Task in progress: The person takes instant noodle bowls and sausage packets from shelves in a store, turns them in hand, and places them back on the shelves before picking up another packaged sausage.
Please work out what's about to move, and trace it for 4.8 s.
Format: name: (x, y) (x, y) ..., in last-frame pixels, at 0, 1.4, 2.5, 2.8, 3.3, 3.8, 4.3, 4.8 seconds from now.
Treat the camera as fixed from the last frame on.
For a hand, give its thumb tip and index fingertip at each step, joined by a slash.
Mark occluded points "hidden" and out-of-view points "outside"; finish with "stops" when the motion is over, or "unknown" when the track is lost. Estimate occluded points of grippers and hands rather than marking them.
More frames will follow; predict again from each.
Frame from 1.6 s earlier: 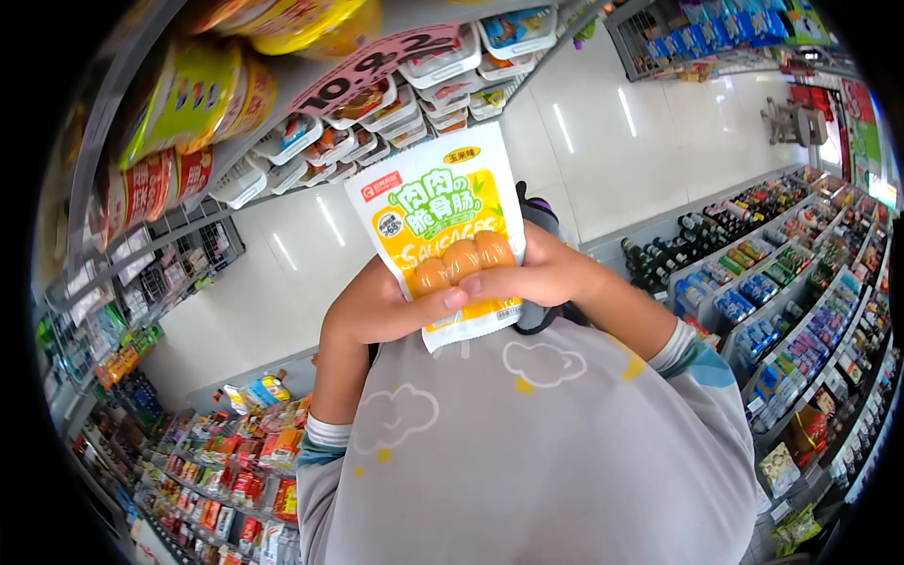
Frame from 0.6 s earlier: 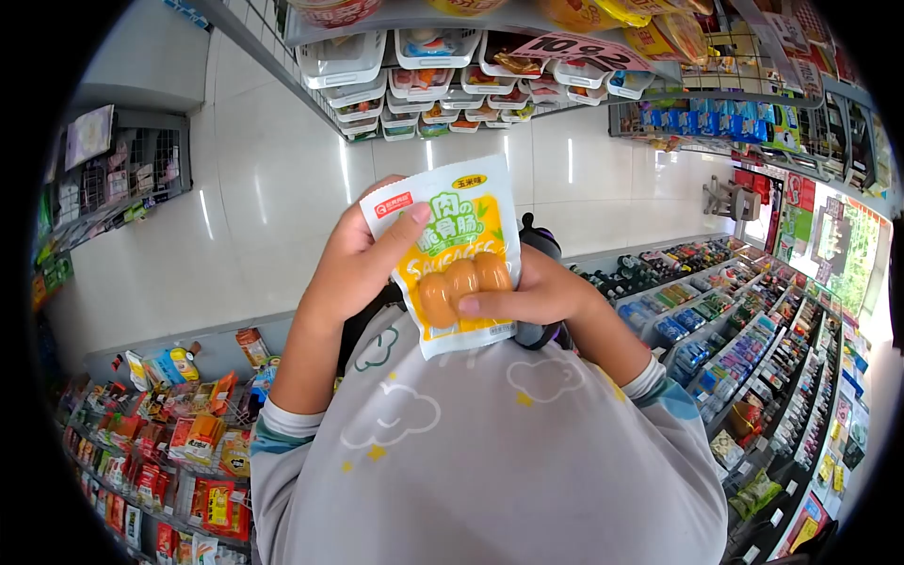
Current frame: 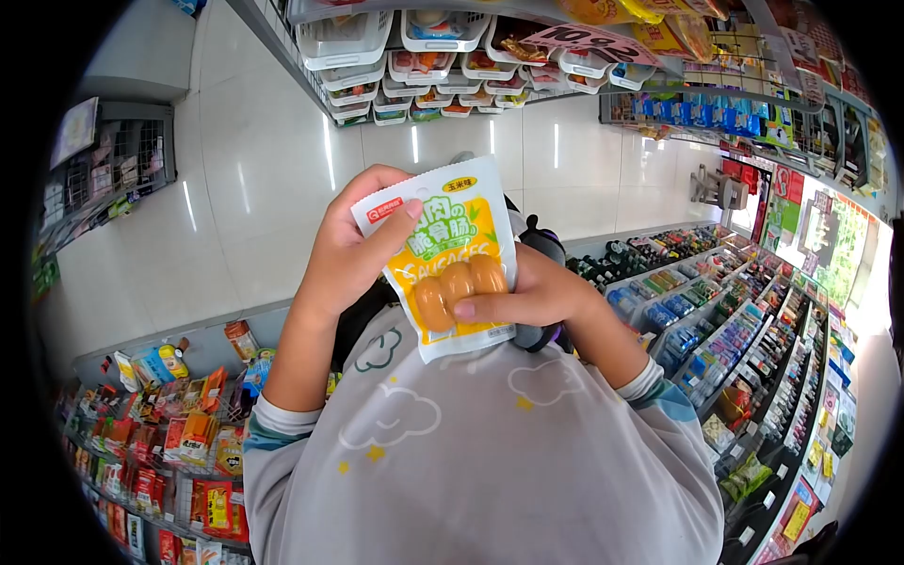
yellow and white sausage packet: (442, 257) (429, 266) (424, 264) (409, 253) (348, 212) (385, 203) (468, 193) (590, 155)
grey and purple cloth: (540, 268) (524, 279) (506, 311) (502, 315) (510, 309) (540, 303) (619, 237) (678, 177)
left hand: (417, 207)/(416, 197) (404, 217)/(410, 198) (393, 254)/(423, 241) (396, 268)/(418, 240) (339, 228)/(365, 203) (378, 220)/(400, 198) (466, 212)/(466, 186) (596, 165)/(581, 144)
right hand: (462, 313)/(440, 281) (447, 319)/(424, 285) (438, 313)/(417, 284) (432, 284)/(422, 280) (491, 246)/(489, 242) (530, 266)/(559, 285) (628, 210)/(601, 214) (685, 178)/(675, 188)

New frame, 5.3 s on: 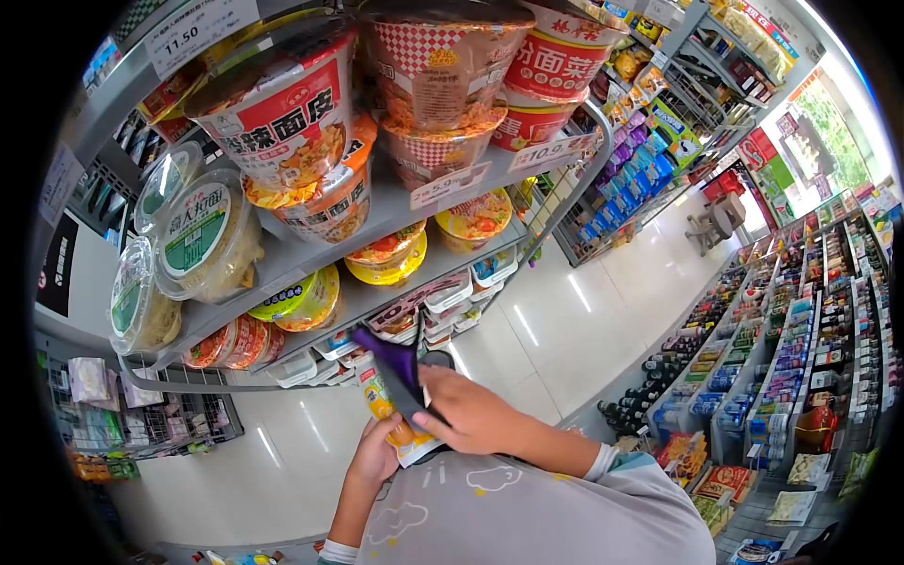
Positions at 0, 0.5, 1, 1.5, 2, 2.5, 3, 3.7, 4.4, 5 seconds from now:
yellow and white sausage packet: (394, 415) (400, 418) (401, 435) (396, 445) (396, 439) (402, 439) (412, 445) (426, 450) (493, 446) (483, 444)
grey and purple cloth: (398, 370) (420, 372) (422, 393) (410, 405) (414, 397) (415, 388) (426, 382) (440, 403) (488, 402) (495, 409)
left hand: (392, 415)/(406, 402) (373, 400)/(407, 389) (377, 416)/(403, 411) (365, 428)/(397, 418) (364, 409)/(407, 398) (383, 396)/(415, 391) (400, 398)/(426, 394) (409, 409)/(439, 399) (470, 421)/(495, 406) (457, 447)/(471, 429)
right hand: (423, 413)/(422, 387) (435, 421)/(451, 411) (438, 458)/(429, 395) (430, 451)/(430, 423) (433, 446)/(418, 409) (428, 449)/(422, 422) (435, 439)/(431, 410) (450, 426)/(442, 411) (498, 411)/(512, 410) (514, 428)/(520, 417)

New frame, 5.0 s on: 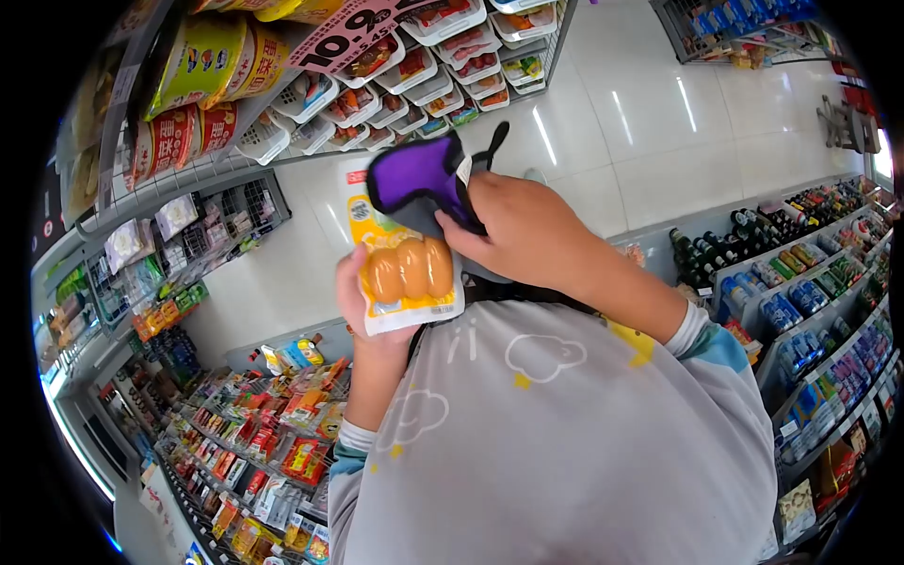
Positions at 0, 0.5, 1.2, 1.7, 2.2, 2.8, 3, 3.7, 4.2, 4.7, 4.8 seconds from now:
yellow and white sausage packet: (400, 247) (367, 221) (445, 180) (420, 236) (443, 249) (418, 219) (418, 216) (455, 174) (452, 178) (464, 167) (464, 166)
grey and purple cloth: (424, 186) (409, 209) (441, 247) (453, 220) (472, 174) (473, 285) (480, 280) (491, 250) (524, 257) (542, 253) (542, 253)
left hand: (348, 247)/(384, 217) (322, 224)/(355, 180) (387, 225)/(429, 185) (392, 239)/(431, 211) (398, 237)/(446, 215) (355, 219)/(403, 185) (349, 226)/(402, 185) (463, 231)/(455, 180) (442, 221)/(447, 192) (460, 220)/(463, 200) (460, 220)/(465, 201)
right hand: (451, 230)/(478, 211) (452, 281)/(456, 246) (427, 296)/(433, 279) (450, 281)/(456, 241) (465, 210)/(481, 189) (489, 278)/(473, 275) (480, 241)/(466, 227) (474, 260)/(479, 188) (499, 223)/(503, 207) (515, 212)/(509, 197) (516, 211)/(508, 197)

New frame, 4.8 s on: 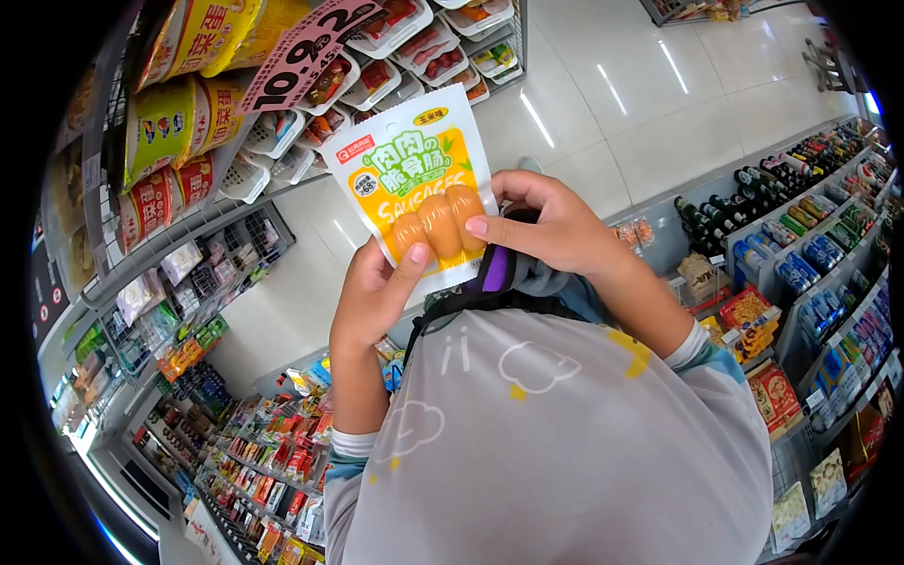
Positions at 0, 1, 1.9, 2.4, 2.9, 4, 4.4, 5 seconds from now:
yellow and white sausage packet: (417, 188) (354, 227) (272, 196) (232, 247) (226, 259) (264, 316) (273, 310) (270, 322)
grey and purple cloth: (511, 266) (441, 304) (301, 284) (246, 293) (270, 297) (224, 276) (246, 275) (241, 282)
left hand: (421, 245)/(429, 221) (350, 276)/(374, 244) (240, 259)/(231, 224) (237, 277)/(237, 222) (221, 287)/(237, 246) (246, 290)/(259, 275) (252, 291)/(270, 279) (255, 287)/(261, 280)
right hand: (474, 228)/(469, 211) (382, 277)/(385, 245) (271, 240)/(288, 214) (244, 297)/(239, 255) (265, 307)/(274, 285) (241, 308)/(221, 276) (255, 313)/(257, 284) (249, 310)/(249, 287)

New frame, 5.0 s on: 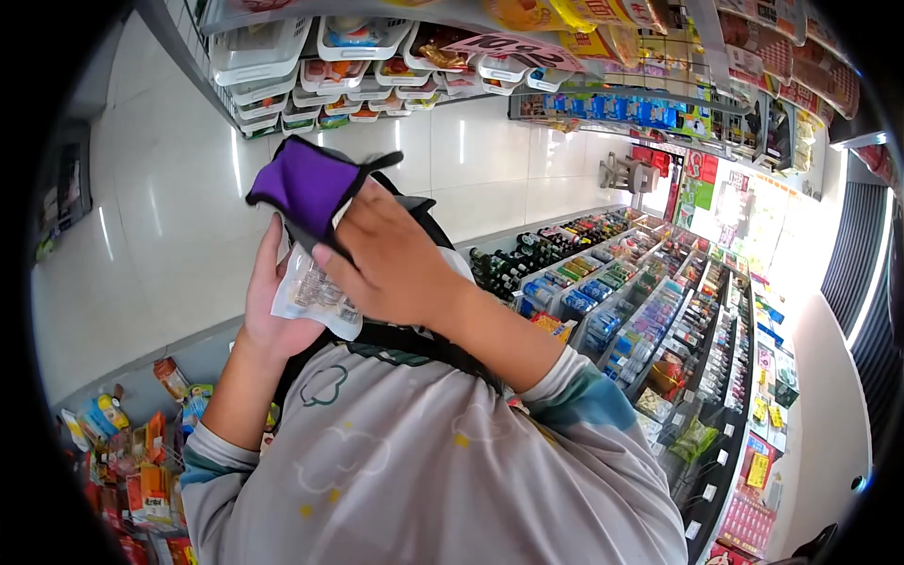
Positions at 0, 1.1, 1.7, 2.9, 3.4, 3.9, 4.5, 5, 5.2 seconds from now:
yellow and white sausage packet: (315, 290) (249, 189) (284, 236) (311, 203) (438, 180) (501, 141) (537, 89) (512, 76) (513, 77)
grey and purple cloth: (318, 195) (251, 260) (316, 165) (351, 311) (437, 276) (506, 190) (519, 140) (484, 110) (487, 105)
left hand: (276, 220)/(339, 209) (215, 252)/(247, 210) (237, 230)/(279, 205) (295, 215)/(317, 190) (433, 217)/(426, 181) (499, 191)/(494, 183) (522, 182)/(521, 177) (522, 179)/(518, 171) (520, 177)/(518, 170)
right hand: (323, 255)/(328, 212) (303, 338)/(296, 295) (314, 195)/(328, 185) (347, 310)/(352, 209) (460, 208)/(450, 205) (537, 156)/(514, 162) (560, 113)/(535, 112) (525, 93)/(505, 89) (525, 94)/(507, 89)

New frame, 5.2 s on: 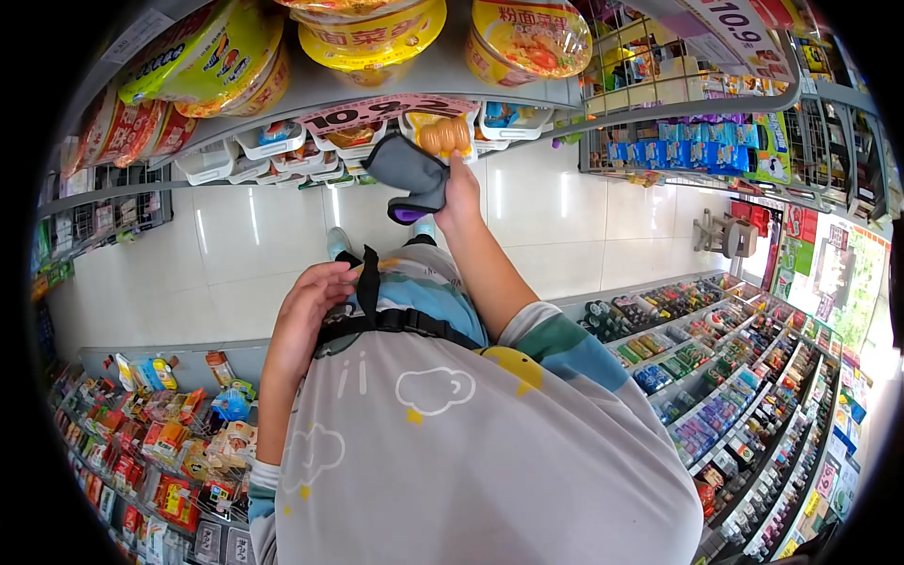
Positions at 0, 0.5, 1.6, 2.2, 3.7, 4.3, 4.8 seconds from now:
grey and purple cloth: (410, 175) (393, 168) (471, 158) (483, 242) hidden hidden hidden
blue sausage packet: (510, 114) (510, 114) (517, 113) (510, 164) (358, 373) (380, 399) (393, 401)
left hand: (324, 281)/(347, 267) (319, 284)/(345, 270) (329, 281)/(354, 272) (328, 278)/(352, 270) (358, 353)/(363, 359) (398, 370)/(397, 367) (422, 379)/(415, 372)
right hand: (458, 152)/(440, 150) (444, 119)/(414, 148) (497, 109)/(505, 113) (525, 196)/(520, 198) (365, 424)/(352, 407) (391, 445)/(365, 418) (399, 441)/(370, 415)

